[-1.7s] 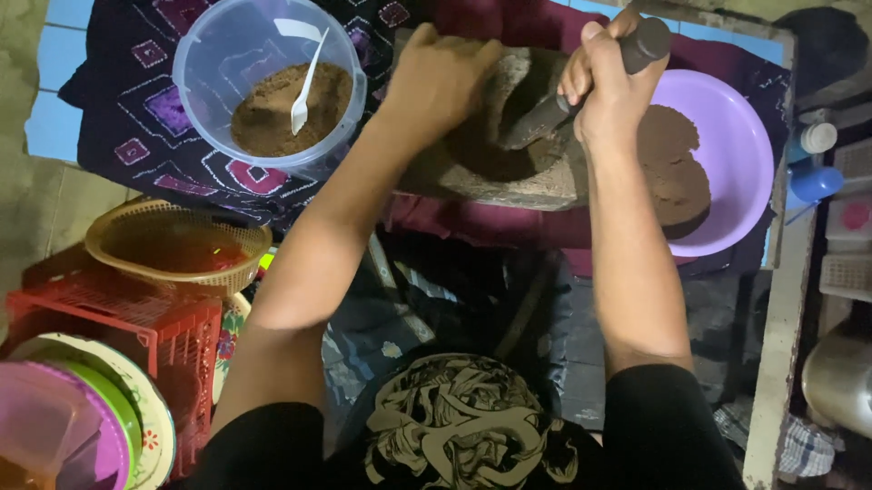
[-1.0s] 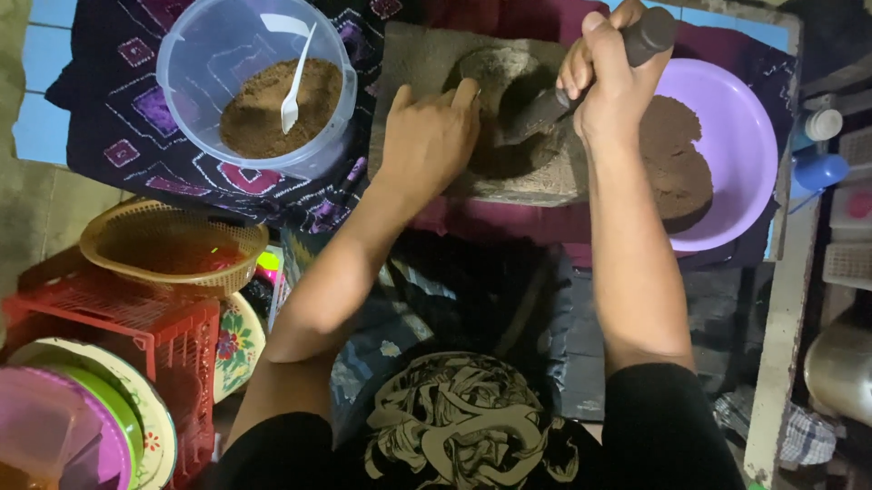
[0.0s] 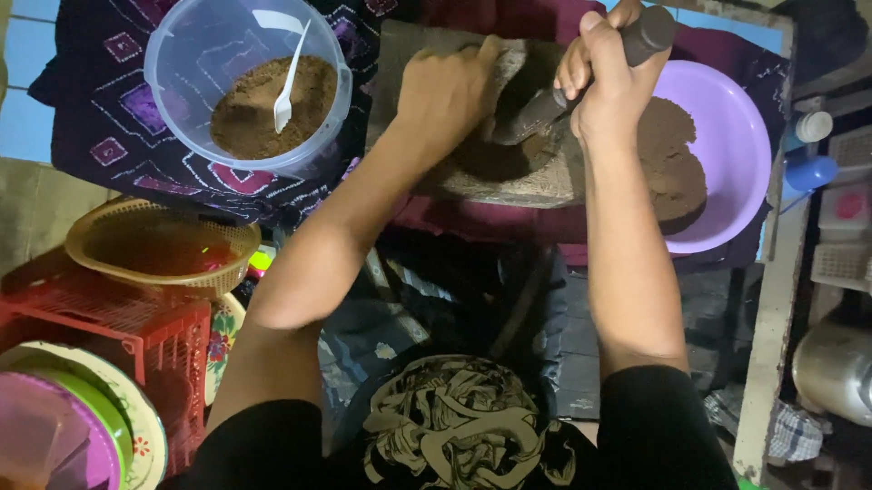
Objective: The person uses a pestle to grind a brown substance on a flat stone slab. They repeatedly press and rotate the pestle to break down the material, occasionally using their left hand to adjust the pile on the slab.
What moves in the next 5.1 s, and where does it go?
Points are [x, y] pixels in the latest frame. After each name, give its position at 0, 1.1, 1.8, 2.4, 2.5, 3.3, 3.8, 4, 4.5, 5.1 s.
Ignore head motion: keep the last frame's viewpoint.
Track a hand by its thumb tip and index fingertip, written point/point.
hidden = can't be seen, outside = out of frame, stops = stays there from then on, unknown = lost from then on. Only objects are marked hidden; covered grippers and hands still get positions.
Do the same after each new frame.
dark stone pestle: [586, 79] [578, 78] [571, 128] [565, 155] [550, 140] [552, 127] [561, 107] [559, 119] [585, 107] [594, 156]
left hand: [481, 75]/[489, 51] [426, 103]/[471, 119] [430, 64]/[438, 68] [435, 70]/[443, 71] [435, 68]/[441, 72] [437, 72]/[447, 65] [437, 73]/[445, 71] [443, 71]/[449, 75] [443, 72]/[449, 75] [442, 79]/[450, 78]
right hand: [590, 22]/[605, 31] [590, 20]/[605, 37] [582, 85]/[591, 113] [579, 132]/[592, 143] [537, 100]/[553, 142] [561, 86]/[571, 119] [561, 70]/[575, 90] [582, 75]/[592, 95] [601, 71]/[613, 87] [614, 120]/[626, 152]

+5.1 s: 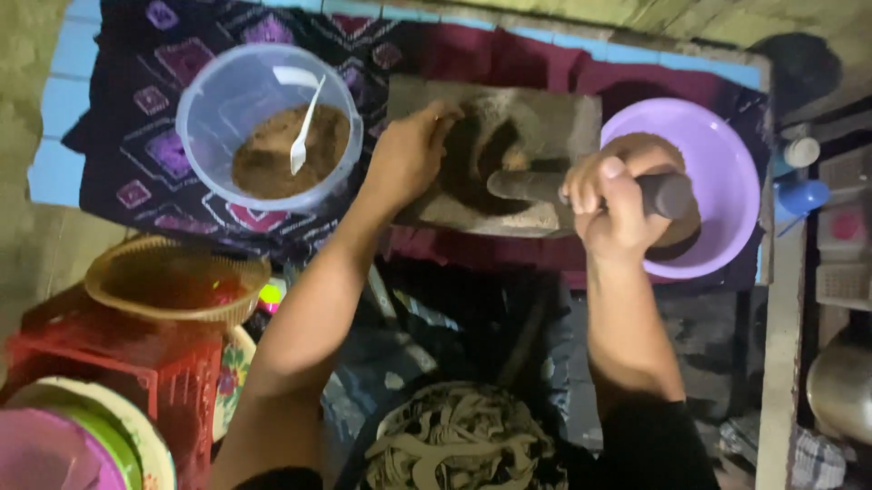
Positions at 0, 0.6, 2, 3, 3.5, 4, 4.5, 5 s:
dark stone pestle: [589, 189] [564, 186] [582, 174] [569, 169] [559, 155] [583, 170] [565, 184] [580, 160]
right hand: [605, 157]/[618, 185] [563, 154]/[575, 179] [594, 138]/[596, 173] [581, 136]/[585, 166] [550, 119]/[560, 149] [604, 142]/[611, 168] [573, 159]/[588, 160] [597, 124]/[608, 146]

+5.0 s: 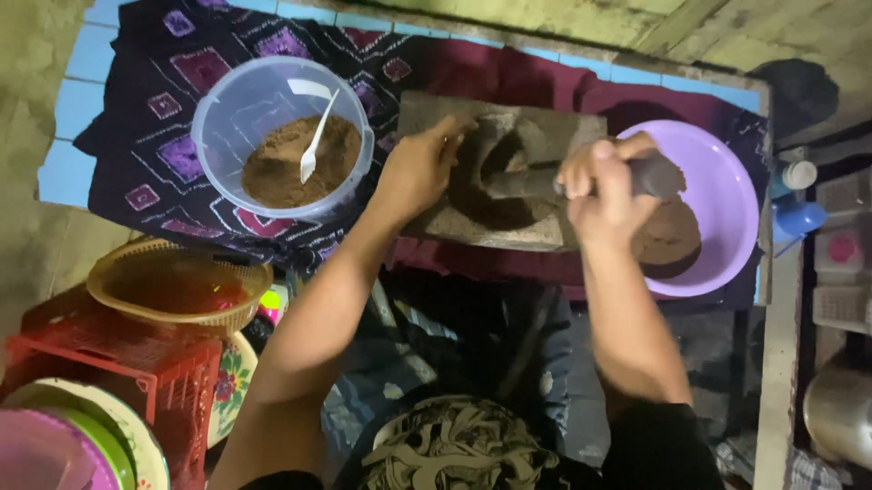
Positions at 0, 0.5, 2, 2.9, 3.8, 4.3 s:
dark stone pestle: [583, 181] [589, 184] [564, 106] [566, 119] [567, 129] [569, 134]
left hand: [457, 136]/[462, 141] [462, 140]/[466, 140] [456, 148]/[456, 161] [472, 161]/[466, 157] [461, 162]/[454, 175] [483, 153]/[498, 146]
right hand: [600, 148]/[610, 168] [586, 155]/[602, 169] [559, 39]/[577, 89] [569, 63]/[588, 77] [566, 74]/[578, 115] [568, 76]/[586, 90]

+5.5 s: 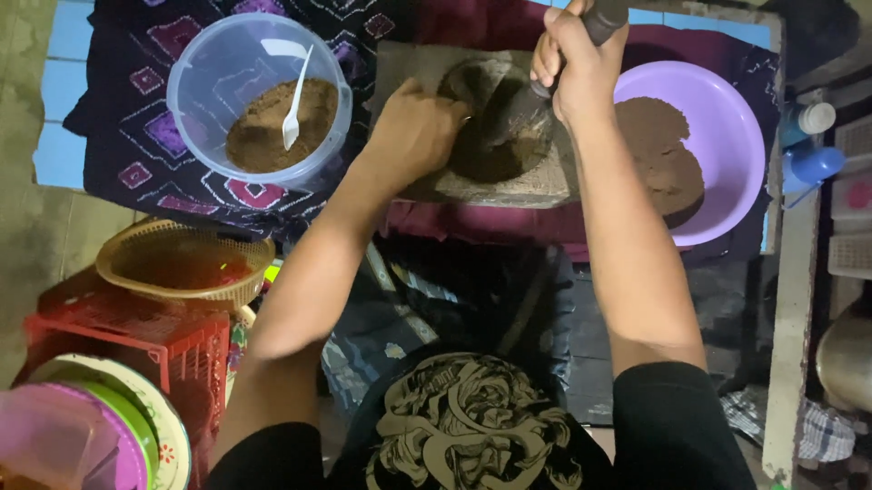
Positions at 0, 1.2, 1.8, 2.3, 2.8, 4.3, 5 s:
dark stone pestle: [556, 75] [552, 72] [551, 72] [553, 76] [554, 117] [535, 123] [540, 123]
left hand: [439, 123]/[451, 126] [451, 110]/[443, 128] [443, 85]/[454, 89] [458, 128]/[478, 129] [433, 94]/[441, 88] stops
right hand: [549, 13]/[568, 31] [545, 13]/[557, 59] [552, 10]/[563, 61] [548, 11]/[559, 62] [553, 72]/[561, 103] [532, 80]/[546, 100] [554, 87]/[566, 94]

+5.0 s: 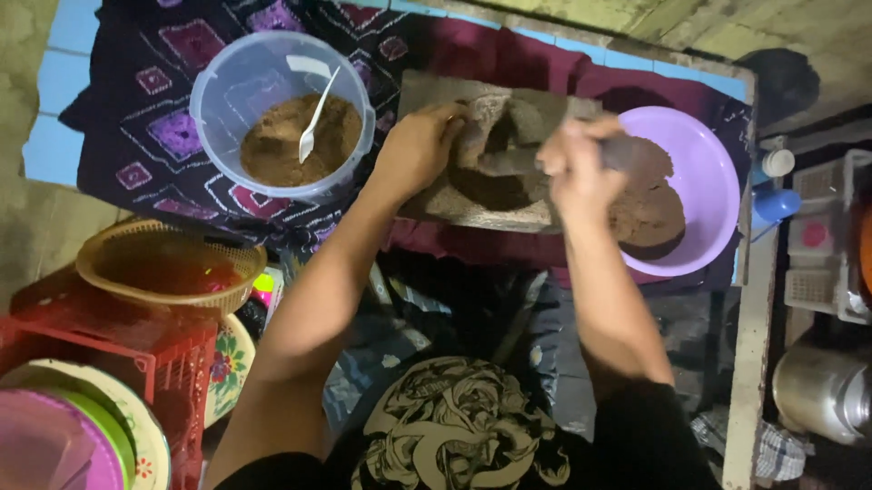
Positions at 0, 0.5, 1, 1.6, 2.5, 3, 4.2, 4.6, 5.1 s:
dark stone pestle: [559, 158] [569, 165] [553, 191] [592, 187] [580, 158] [557, 161] [574, 154] [573, 169] [586, 138]
right hand: [574, 127]/[585, 134] [581, 131]/[584, 157] [539, 169]/[557, 191] [609, 154]/[619, 176] [609, 130]/[616, 147] [566, 124]/[574, 137] [579, 111]/[589, 130] [575, 132]/[582, 162] [593, 97]/[605, 115]

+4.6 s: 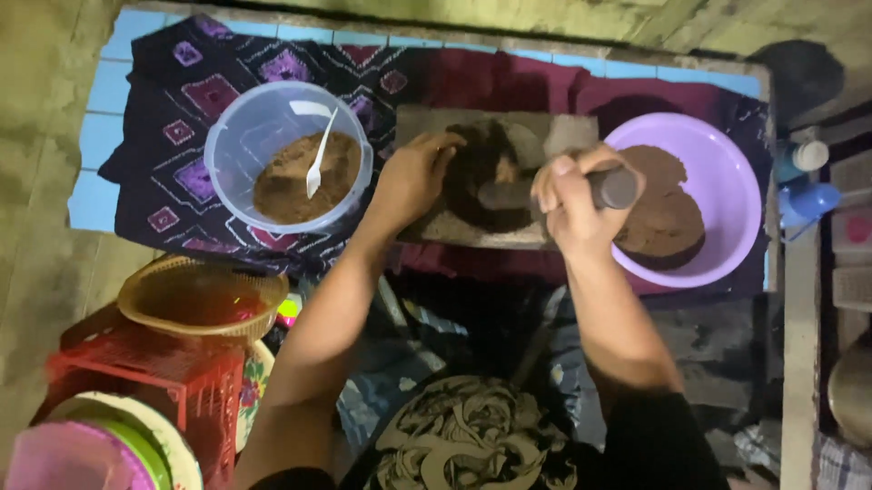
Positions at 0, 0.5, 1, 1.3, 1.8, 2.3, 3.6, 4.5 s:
dark stone pestle: [559, 192] [571, 159] [562, 166] [562, 162] [565, 165] [561, 162] [550, 125] [561, 179]
left hand: [450, 148]/[463, 143] [453, 149]/[468, 144] [464, 173]/[464, 173] [459, 173]/[466, 171] [465, 162]/[470, 148] [457, 163]/[470, 163] [456, 175]/[457, 179] [449, 161]/[451, 160]
right hand: [556, 156]/[567, 185] [574, 119]/[588, 136] [549, 125]/[569, 154] [550, 117]/[569, 145] [549, 126]/[568, 157] [547, 125]/[566, 156] [542, 70]/[555, 88] [557, 138]/[568, 151]

